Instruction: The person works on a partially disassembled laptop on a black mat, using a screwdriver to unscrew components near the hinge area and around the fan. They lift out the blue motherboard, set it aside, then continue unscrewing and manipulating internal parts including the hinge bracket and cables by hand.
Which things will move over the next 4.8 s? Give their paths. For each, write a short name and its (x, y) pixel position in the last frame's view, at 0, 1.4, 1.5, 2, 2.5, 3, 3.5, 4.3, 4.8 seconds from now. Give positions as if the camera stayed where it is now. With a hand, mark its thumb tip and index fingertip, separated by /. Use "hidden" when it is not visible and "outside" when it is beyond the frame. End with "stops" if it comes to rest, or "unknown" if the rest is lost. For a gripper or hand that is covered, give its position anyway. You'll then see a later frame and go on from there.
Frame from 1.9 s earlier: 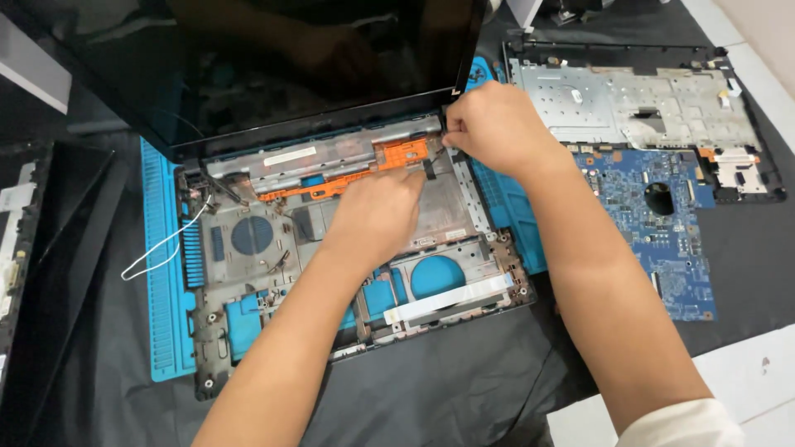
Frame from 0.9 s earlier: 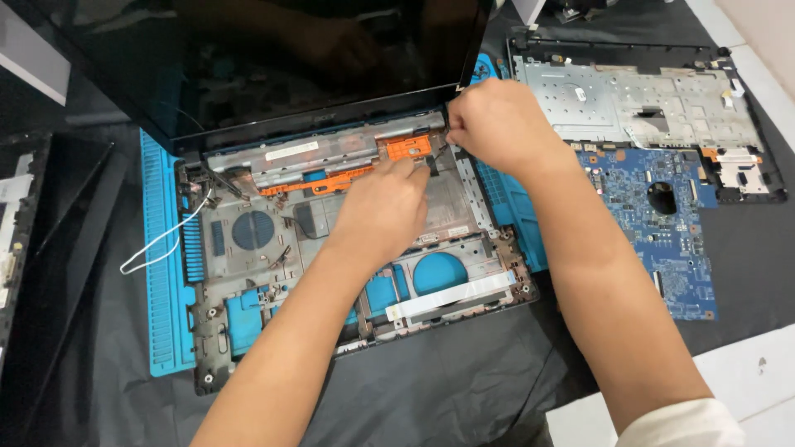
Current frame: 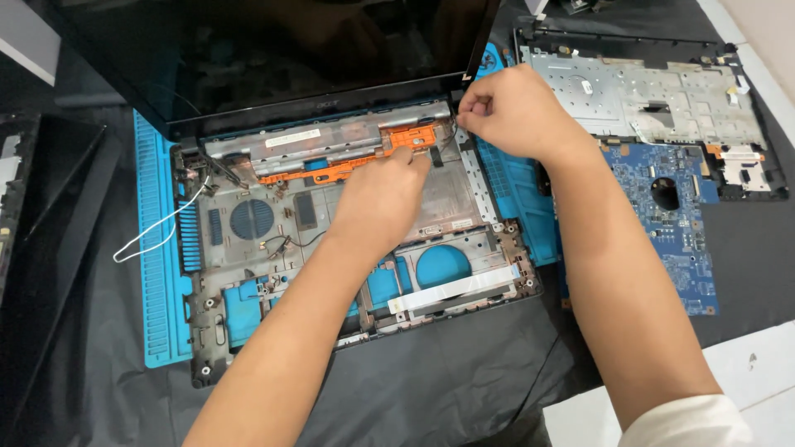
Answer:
left hand: (406, 187)/(411, 176) (418, 191)/(415, 184) (410, 191)/(413, 184) (404, 185)/(409, 171) (402, 180)/(403, 173) (391, 190)/(394, 173) (401, 169)/(395, 165) (404, 174)/(406, 172) (396, 178)/(413, 159)
right hand: (464, 118)/(465, 111) (453, 132)/(457, 118) (453, 132)/(457, 118) (452, 130)/(456, 115) stops

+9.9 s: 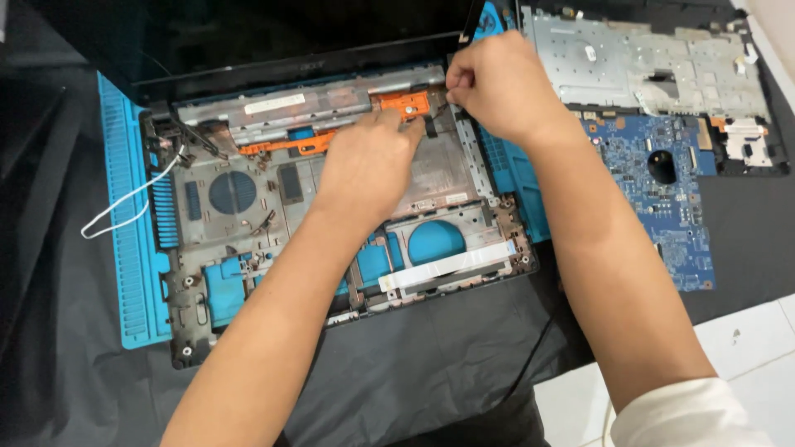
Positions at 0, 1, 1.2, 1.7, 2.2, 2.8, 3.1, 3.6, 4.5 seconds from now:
left hand: (398, 151)/(418, 120) (396, 152)/(417, 119) (397, 154)/(419, 122) (396, 160)/(415, 128) (402, 157)/(414, 130) (402, 158)/(418, 131) (404, 161)/(424, 133) (416, 161)/(431, 137) (417, 162)/(422, 137)

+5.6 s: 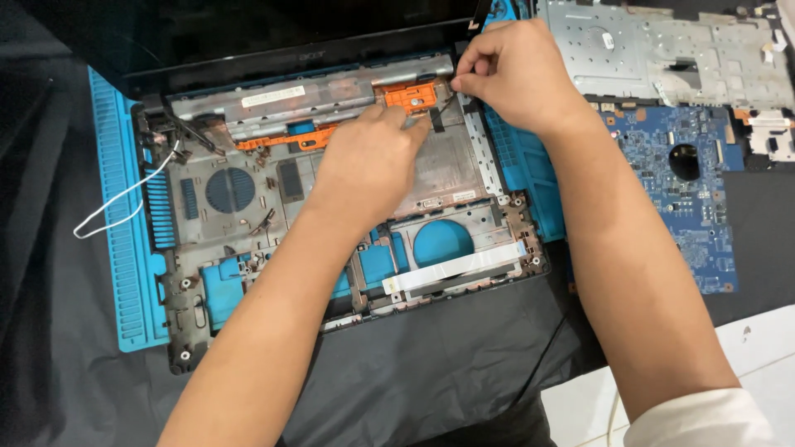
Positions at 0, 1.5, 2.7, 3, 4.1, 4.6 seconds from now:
thin black cable: (441, 109) (440, 113) (435, 110) (435, 109) (429, 111) (425, 118)
left hand: (403, 153)/(421, 120) (408, 153)/(421, 124) (396, 146)/(405, 133) (392, 138)/(401, 122) (386, 140)/(387, 139) (382, 144)/(383, 146)

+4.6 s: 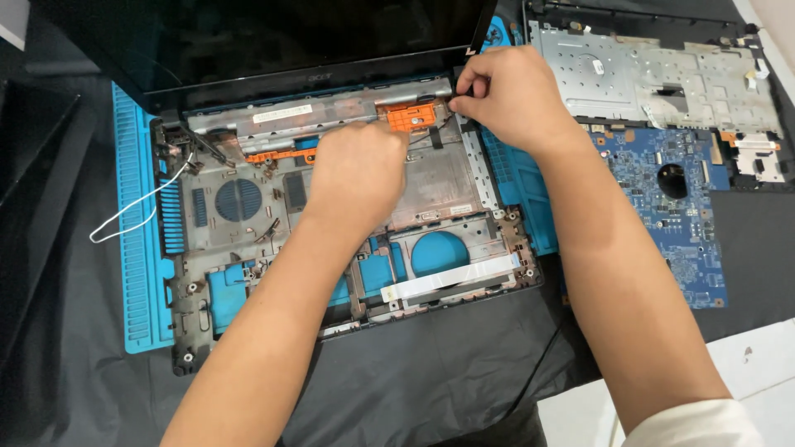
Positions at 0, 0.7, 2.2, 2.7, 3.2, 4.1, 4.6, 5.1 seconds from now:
thin black cable: (431, 133) (397, 148) (371, 148) (364, 150) (359, 159) (358, 160) (359, 157) (357, 165)
left hand: (389, 157)/(390, 158) (372, 154)/(372, 154) (342, 151)/(344, 146) (339, 160)/(342, 149) (335, 185)/(340, 178) (335, 190)/(340, 186) (344, 200)/(342, 196) (343, 193)/(347, 192)
right hand: (456, 106)/(465, 91) (422, 148)/(419, 139) (397, 183)/(370, 153) (399, 185)/(373, 156) (401, 189)/(373, 158) (398, 193)/(373, 157) (390, 193)/(373, 156) (389, 196)/(369, 163)

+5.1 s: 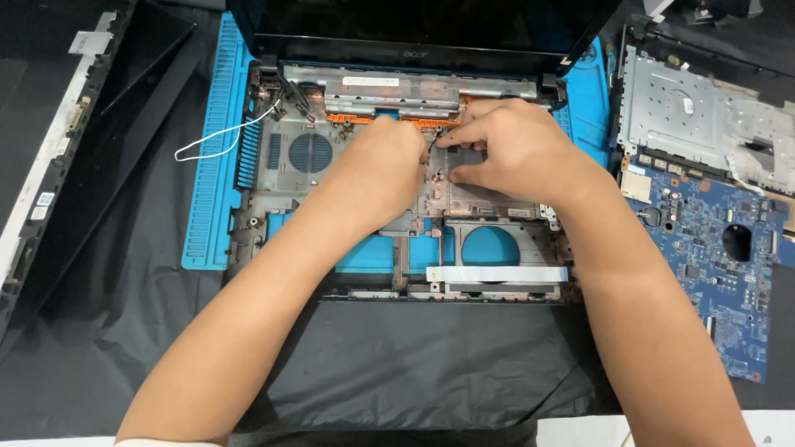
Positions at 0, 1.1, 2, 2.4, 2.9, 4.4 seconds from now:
thin black cable: (432, 143) (428, 140) (424, 145) (431, 145) (426, 161) (429, 146)
left hand: (412, 167)/(415, 166) (407, 160)/(414, 159) (407, 163)/(412, 165) (428, 170)/(425, 166) (423, 191)/(425, 169) (407, 188)/(423, 172)
right hand: (456, 180)/(444, 143) (461, 169)/(449, 136) (451, 172)/(429, 142) (449, 174)/(433, 146) (451, 179)/(426, 147) (448, 179)/(426, 157)

